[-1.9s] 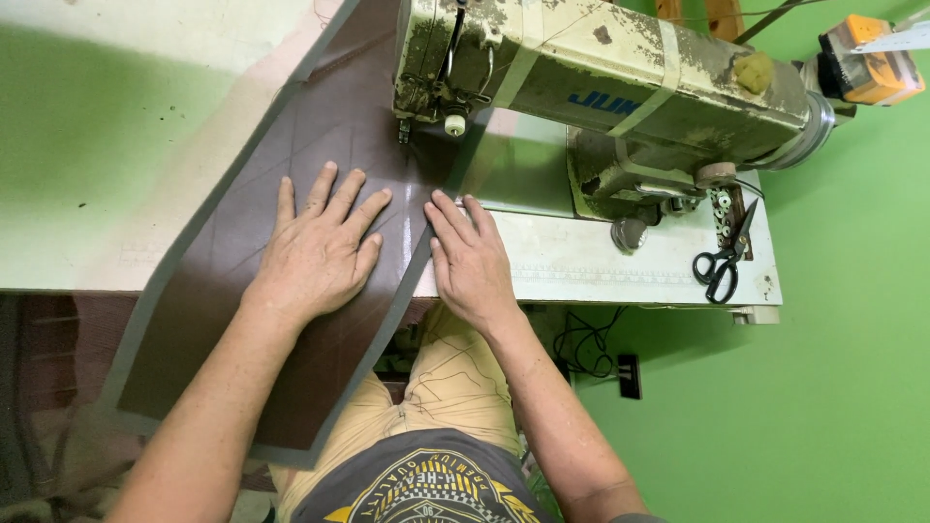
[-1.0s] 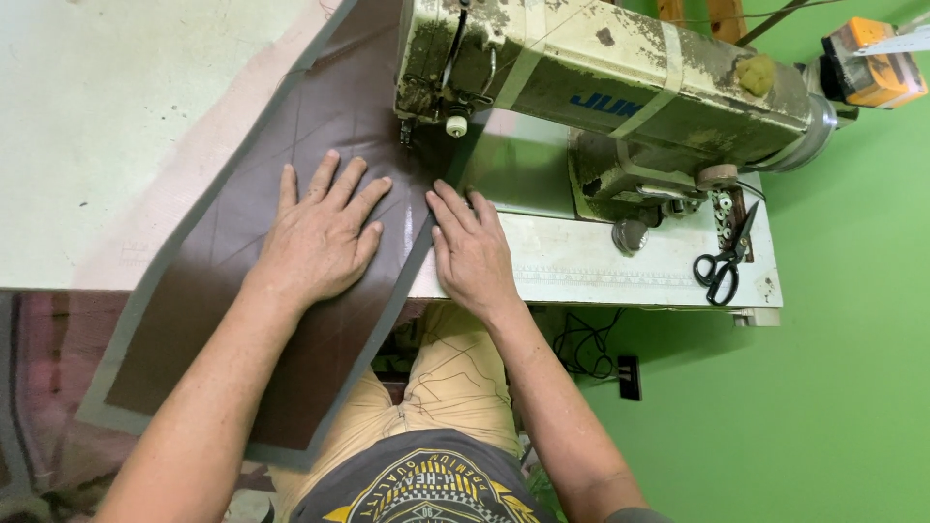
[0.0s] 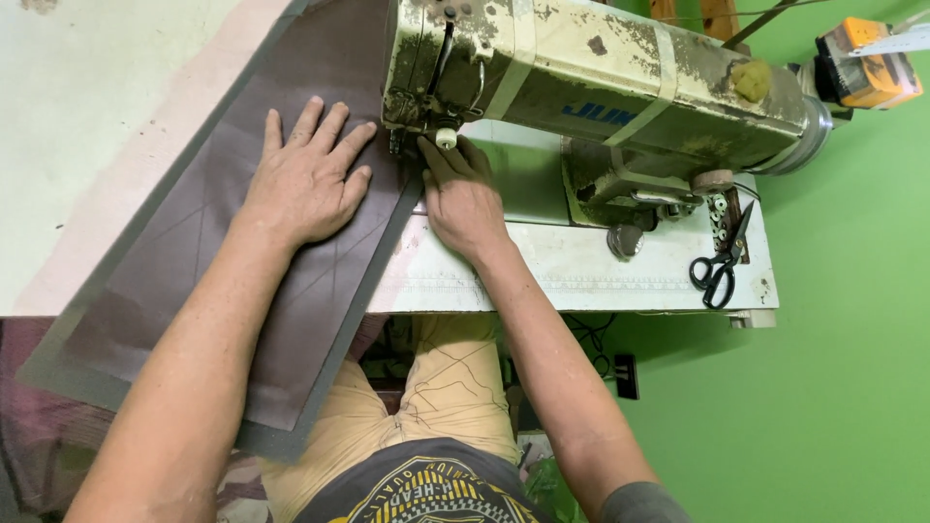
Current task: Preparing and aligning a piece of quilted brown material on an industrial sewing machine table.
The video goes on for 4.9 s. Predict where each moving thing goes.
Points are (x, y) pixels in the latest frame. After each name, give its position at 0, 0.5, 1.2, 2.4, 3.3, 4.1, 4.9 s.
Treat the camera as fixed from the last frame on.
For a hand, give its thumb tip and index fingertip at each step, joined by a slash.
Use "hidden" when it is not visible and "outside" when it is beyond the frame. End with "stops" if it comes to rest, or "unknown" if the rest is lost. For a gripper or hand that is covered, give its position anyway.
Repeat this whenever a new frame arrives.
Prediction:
brown quilted leather panel with grey foam edge: (254, 215) (254, 186) (267, 159) (314, 182) (325, 178) (321, 169) (328, 164)
left hand: (369, 173)/(372, 127) (371, 133)/(374, 90) (368, 91)/(368, 56) (386, 193)/(381, 153) (389, 204)/(380, 158) (402, 263)/(397, 212) (403, 274)/(391, 222)
right hand: (423, 173)/(415, 141) (420, 144)/(427, 162) (426, 139)/(457, 166) (419, 247)/(417, 203) (412, 238)/(414, 195) (433, 249)/(437, 206) (596, 239)/(611, 221)

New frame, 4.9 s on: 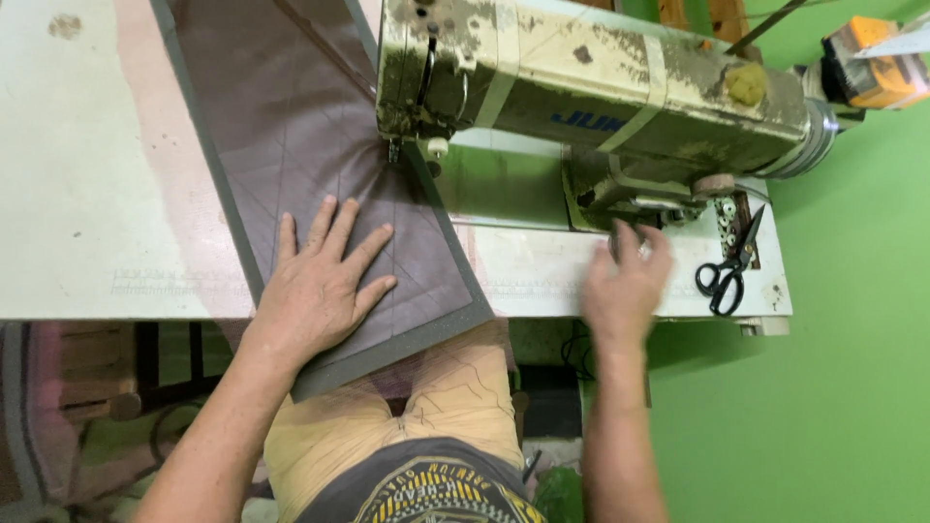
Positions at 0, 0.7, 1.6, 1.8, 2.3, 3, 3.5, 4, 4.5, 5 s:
brown quilted leather panel with grey foam edge: (323, 177) (318, 187) (309, 193) (316, 187) (318, 173) (323, 132) (325, 108) (321, 87) (320, 77) (319, 73)
left hand: (395, 283)/(385, 232) (361, 275)/(367, 227) (367, 283)/(371, 241) (373, 287)/(369, 240) (371, 272)/(367, 222) (367, 219)/(362, 170) (364, 188)/(358, 144) (361, 156)/(356, 113) (361, 138)/(354, 92) (359, 133)/(353, 90)
right hand: (592, 247)/(608, 229) (411, 217)/(388, 200) (443, 322)/(422, 295) (437, 314)/(425, 285) (434, 295)/(423, 267) (437, 240)/(429, 212) (430, 204)/(436, 206) (440, 170)/(438, 162) (441, 164)/(449, 156) (442, 160)/(444, 149)

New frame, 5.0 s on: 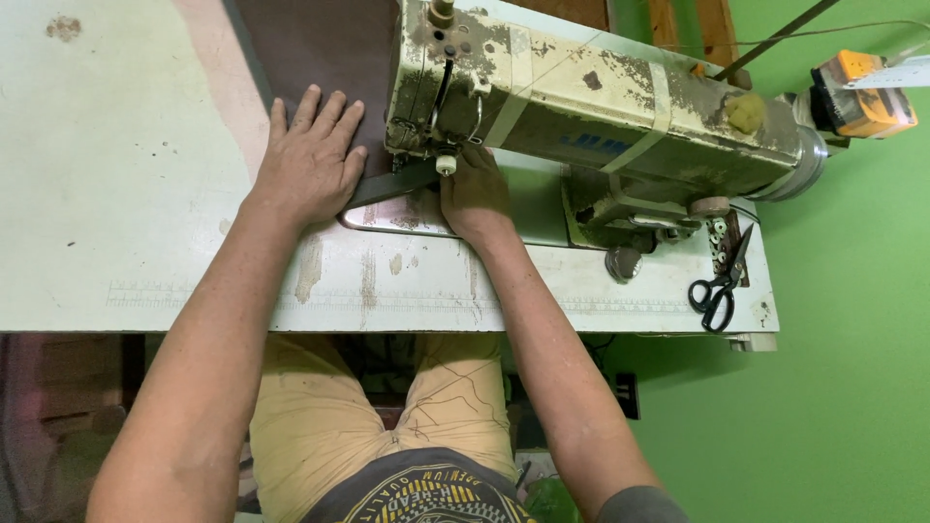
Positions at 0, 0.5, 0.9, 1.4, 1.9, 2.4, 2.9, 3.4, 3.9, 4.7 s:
brown quilted leather panel with grey foam edge: (327, 84) (321, 75) (234, 91) (204, 328) (247, 324) (275, 314) (278, 310) (280, 298) (284, 297) (305, 311)
left hand: (367, 146)/(361, 102) (362, 154)/(357, 111) (355, 183)/(332, 147) (374, 214)/(369, 179) (370, 230)/(369, 180) (376, 234)/(371, 182) (377, 222)/(370, 171) (383, 235)/(372, 185) (390, 276)/(391, 219) (395, 294)/(409, 253)
right hand: (446, 173)/(447, 162) (451, 175)/(454, 166) (447, 197)/(453, 215) (405, 204)/(418, 197) (400, 205)/(409, 217) (415, 204)/(421, 212) (424, 192)/(416, 171) (430, 196)/(432, 192) (334, 449)/(350, 390) (594, 297)/(627, 274)

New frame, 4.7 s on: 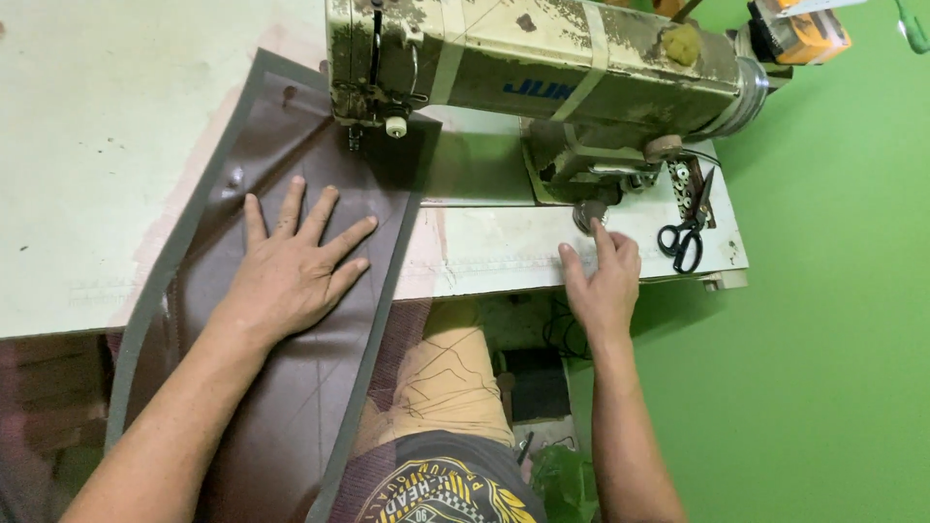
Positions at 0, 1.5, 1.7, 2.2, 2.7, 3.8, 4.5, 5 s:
brown quilted leather panel with grey foam edge: (276, 291) (277, 314) (276, 317) (275, 313) (276, 308) (235, 264) (191, 246) (170, 229)
left hand: (365, 265)/(375, 225) (339, 261)/(334, 216) (339, 261)/(335, 215) (343, 264)/(339, 210) (344, 258)/(338, 202) (339, 187)/(327, 137) (322, 157)/(329, 119) (317, 114)/(325, 81)
right hand: (564, 251)/(593, 225) (385, 258)/(359, 251) (387, 297)/(363, 286) (402, 285)/(384, 254) (387, 278)/(378, 242) (383, 209)/(372, 176) (373, 164)/(362, 135) (376, 142)/(378, 140)

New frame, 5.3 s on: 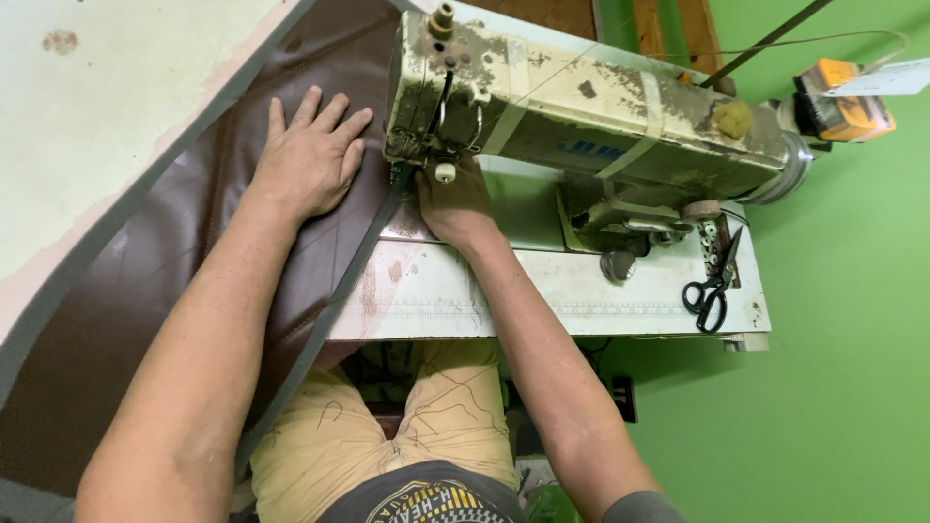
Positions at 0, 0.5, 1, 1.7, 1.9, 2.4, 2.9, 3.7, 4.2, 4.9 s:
brown quilted leather panel with grey foam edge: (203, 247) (223, 247) (227, 259) (248, 252) (280, 260) (334, 300) (358, 293) (342, 290) (350, 273) (369, 290)
left hand: (365, 142)/(371, 108) (370, 196)/(379, 143) (360, 233)/(359, 162) (369, 242)/(359, 173) (383, 244)/(363, 176) (383, 227)/(367, 203) (410, 246)/(383, 185) (405, 242)/(379, 174) (408, 228)/(378, 155) (417, 330)/(376, 249)
right hand: (418, 175)/(419, 173) (808, 177)/(803, 188) (782, 194)/(756, 188) (608, 307)/(604, 310) (374, 398)/(385, 357) (446, 390)/(444, 361) (482, 380)/(485, 344) (469, 374)/(489, 324) (464, 344)/(479, 302) (468, 354)/(503, 306)

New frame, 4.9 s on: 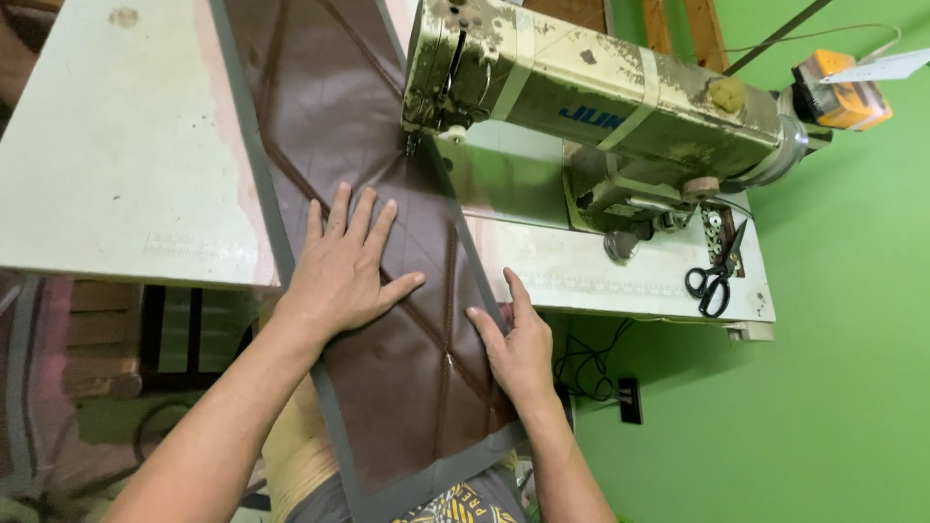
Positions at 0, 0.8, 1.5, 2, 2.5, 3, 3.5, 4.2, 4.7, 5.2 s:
brown quilted leather panel with grey foam edge: (381, 247) (377, 217) (374, 206) (379, 211) (375, 213) (375, 214) (376, 213) (392, 188) (396, 168) (405, 153)
left hand: (424, 284)/(390, 210) (427, 259)/(394, 183) (421, 280)/(389, 210) (422, 282)/(376, 205) (404, 282)/(374, 209) (384, 278)/(375, 211) (392, 279)/(376, 210) (396, 259)/(375, 188) (396, 246)/(373, 175) (388, 221)/(368, 153)
right hand: (471, 312)/(506, 272) (481, 289)/(511, 258) (597, 244)/(628, 232) (457, 208)/(440, 179) (429, 193)/(407, 181) (425, 290)/(400, 270) (430, 281)/(437, 246) (437, 269)/(451, 230) (443, 260)/(457, 226) (444, 251)/(456, 215)

